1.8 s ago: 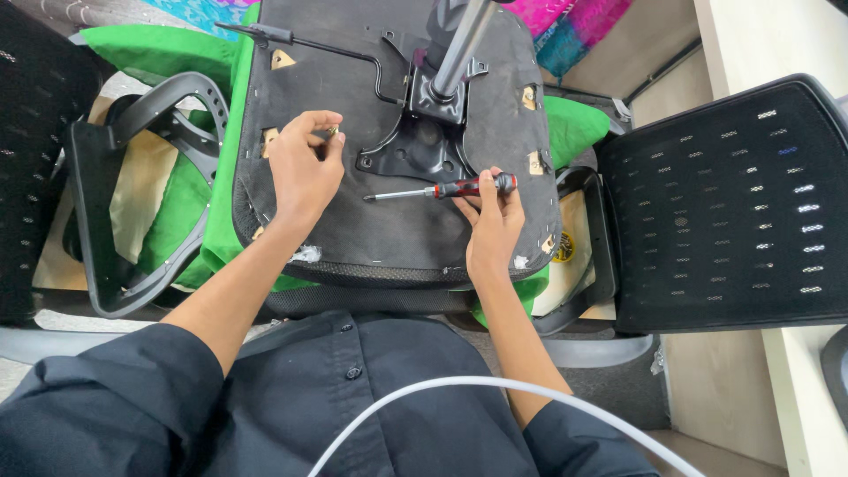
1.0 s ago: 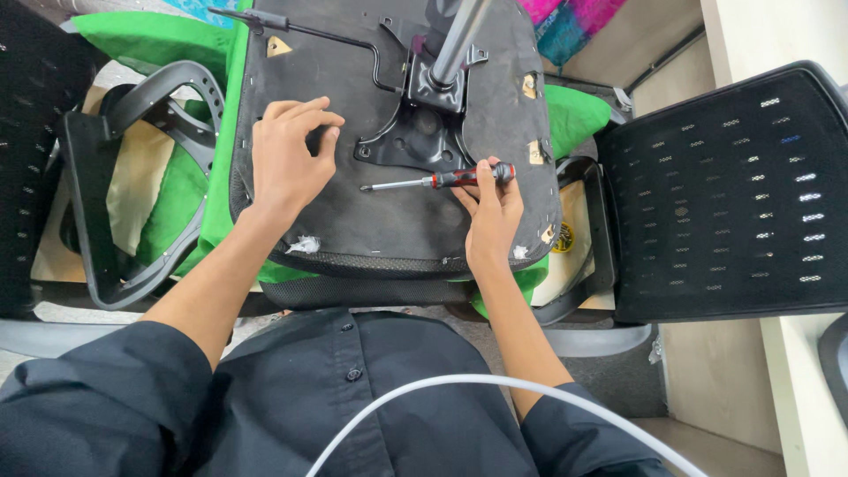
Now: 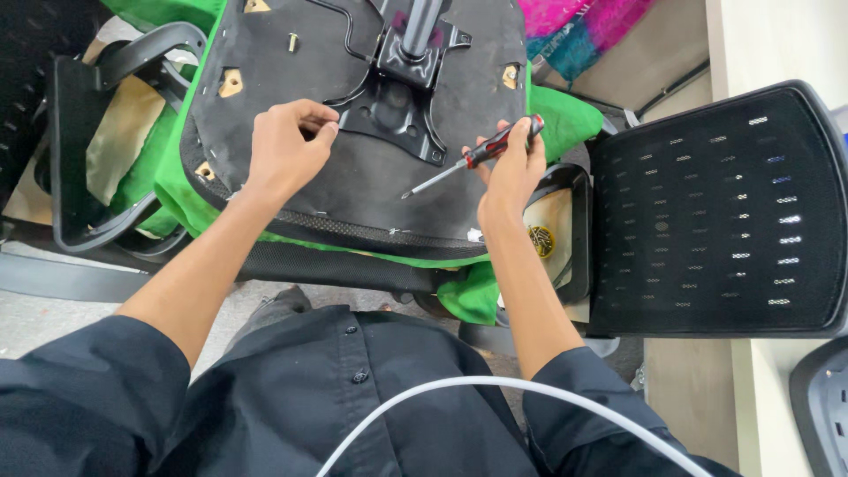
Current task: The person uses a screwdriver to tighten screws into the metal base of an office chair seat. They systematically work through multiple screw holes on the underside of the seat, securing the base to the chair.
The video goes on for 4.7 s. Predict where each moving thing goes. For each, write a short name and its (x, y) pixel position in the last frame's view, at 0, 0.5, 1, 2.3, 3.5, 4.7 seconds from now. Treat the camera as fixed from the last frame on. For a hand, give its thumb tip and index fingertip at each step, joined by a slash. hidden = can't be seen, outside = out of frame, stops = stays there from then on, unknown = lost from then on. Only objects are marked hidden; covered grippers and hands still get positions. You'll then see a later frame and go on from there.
red and black screwdriver: (480, 155) (561, 109) (570, 95) (573, 115) (575, 122) (564, 109)
left hand: (330, 126)/(332, 116) (341, 127)/(341, 112) (342, 137)/(345, 121) (314, 92)/(312, 94) (313, 104)/(313, 105) (314, 106)/(313, 107)
right hand: (525, 121)/(519, 119) (580, 78)/(618, 59) (581, 67)/(622, 47) (646, 64)/(605, 79) (644, 70)/(613, 97) (638, 58)/(594, 76)

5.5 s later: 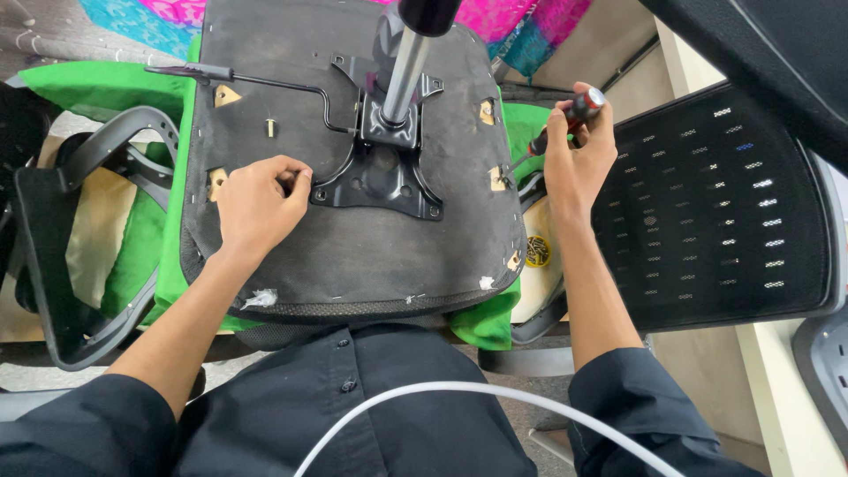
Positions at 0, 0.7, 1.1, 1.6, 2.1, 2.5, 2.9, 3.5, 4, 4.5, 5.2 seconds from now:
right hand: (557, 112)/(575, 87) (549, 122)/(572, 92) (549, 124)/(572, 94) (549, 130)/(573, 103) (546, 134)/(573, 110) (543, 133)/(571, 110) (547, 131)/(571, 110) (550, 129)/(571, 109) (552, 125)/(576, 110) (561, 129)/(587, 107) (554, 127)/(592, 103)

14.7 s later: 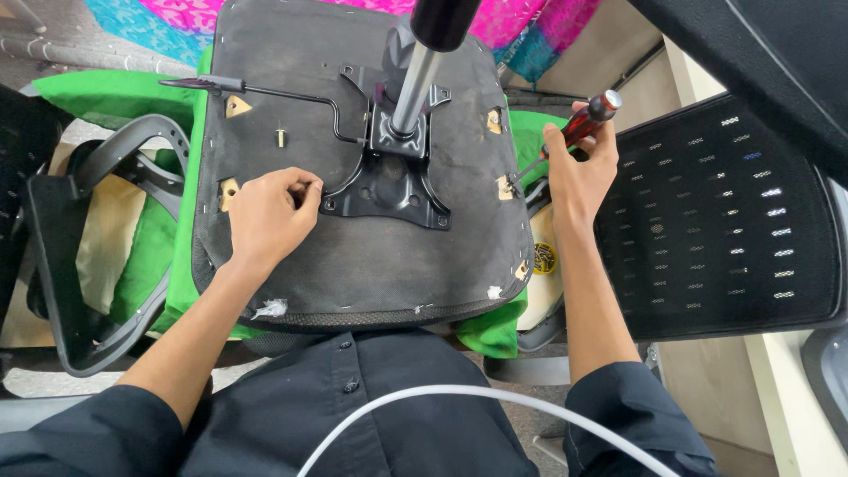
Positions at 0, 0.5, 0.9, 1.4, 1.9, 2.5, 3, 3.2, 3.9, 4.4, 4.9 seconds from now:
red and black screwdriver: (562, 139) (568, 143) (558, 137) (566, 138) (589, 159) (537, 185) (532, 194) stops
right hand: (552, 132)/(576, 109) (566, 132)/(590, 106) (547, 129)/(576, 109) (546, 135)/(562, 119) (582, 153)/(587, 133) (499, 189)/(525, 190) (502, 188)/(515, 191) stops

